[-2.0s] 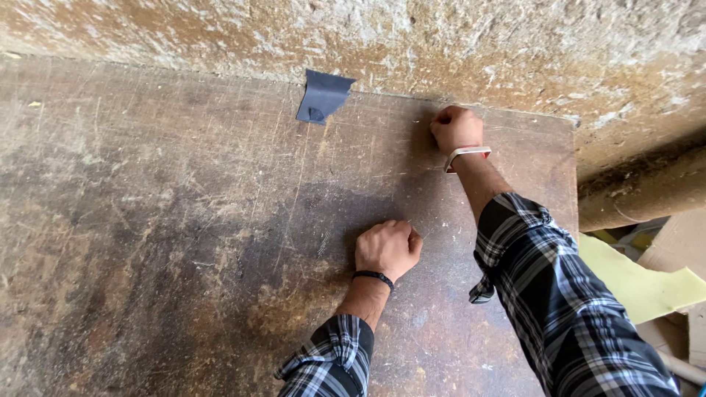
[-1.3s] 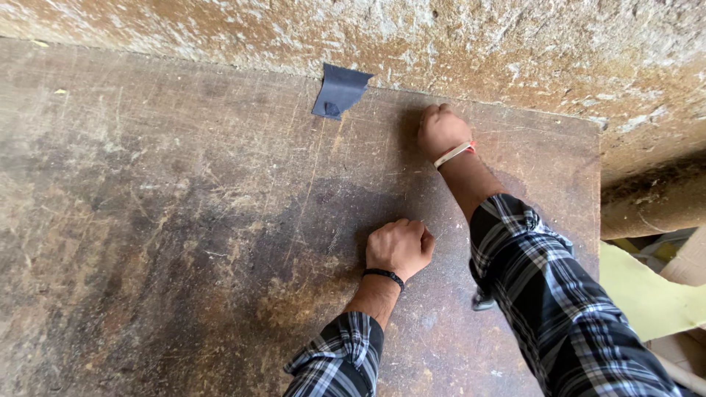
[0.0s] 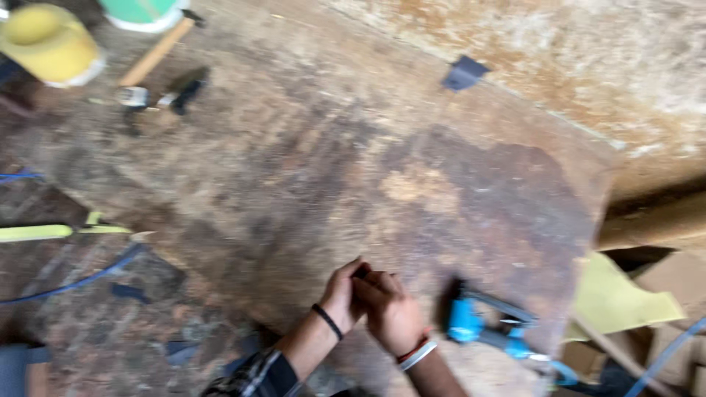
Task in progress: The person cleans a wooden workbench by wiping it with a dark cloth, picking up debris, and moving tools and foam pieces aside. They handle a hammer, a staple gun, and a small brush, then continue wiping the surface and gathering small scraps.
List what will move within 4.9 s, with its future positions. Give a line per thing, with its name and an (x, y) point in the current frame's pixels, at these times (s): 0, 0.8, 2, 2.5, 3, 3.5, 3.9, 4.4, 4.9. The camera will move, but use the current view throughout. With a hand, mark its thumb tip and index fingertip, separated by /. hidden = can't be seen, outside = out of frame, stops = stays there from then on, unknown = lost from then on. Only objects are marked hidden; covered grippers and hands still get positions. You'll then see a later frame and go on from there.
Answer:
handful of small scraps: hidden hidden hidden (223, 218) (240, 215) (258, 212) (244, 218) hidden hidden
left hand: (359, 258)/(365, 270) (232, 259)/(227, 273) (268, 224)/(274, 222) (237, 215)/(235, 214) (262, 234)/(258, 246) (267, 195)/(261, 206) (254, 202)/(252, 213) (251, 187)/(261, 196) (185, 228)/(180, 238)
right hand: (366, 298)/(354, 284) (289, 267)/(291, 254) (280, 313)/(286, 308) (275, 308)/(281, 313) (233, 252)/(236, 244) (408, 187)/(423, 182) (413, 167)/(418, 167) (255, 203)/(251, 197) (247, 285)/(265, 265)

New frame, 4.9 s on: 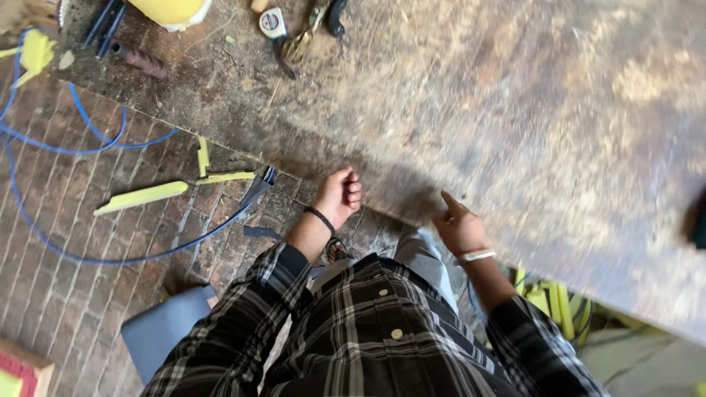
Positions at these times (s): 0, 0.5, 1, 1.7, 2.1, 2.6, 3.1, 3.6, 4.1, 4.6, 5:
brass-handled scissors: (309, 26) (309, 26) (309, 26) (309, 26) (309, 26) (309, 26) (309, 26) (309, 26) (309, 26) (309, 26) (321, 17)
left hand: (350, 168)/(351, 180) (291, 208)/(293, 219) (289, 205)/(293, 215) (206, 182)/(212, 194) (291, 113)/(304, 124) (342, 265)/(367, 261) (399, 304)/(417, 266) (409, 283)/(447, 309) (327, 208)/(376, 206) (313, 80)/(316, 71) (331, 92)/(340, 63)
right hand: (432, 218)/(442, 193) (389, 215)/(412, 197) (351, 213)/(358, 185) (367, 145)/(364, 143) (324, 118)/(303, 122) (379, 212)/(364, 218) outside (394, 376)/(433, 342) (385, 217)/(407, 198) (347, 171)/(360, 165) (353, 164)/(367, 160)

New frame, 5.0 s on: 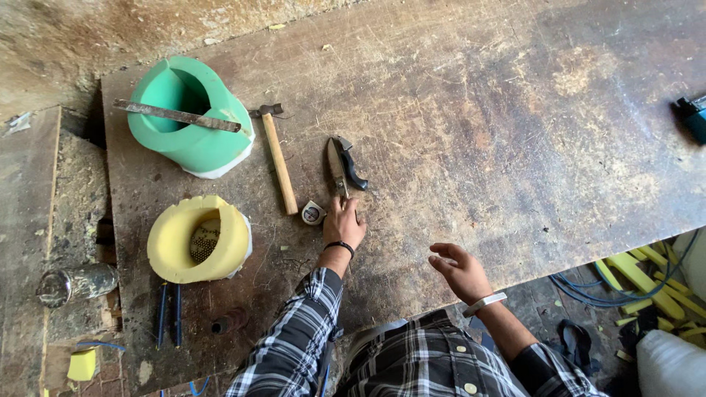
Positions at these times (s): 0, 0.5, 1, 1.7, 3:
brass-handled scissors: (339, 180) (339, 199) (332, 200) stops
left hand: (363, 220)/(354, 197) (365, 245)/(349, 218) (383, 279)/(366, 270) (403, 272)/(372, 250) (383, 306)/(382, 284)
right hand: (432, 259)/(433, 248) (454, 235)/(451, 224) (529, 168)/(530, 158) (472, 239)/(466, 238) (536, 275)/(535, 271)

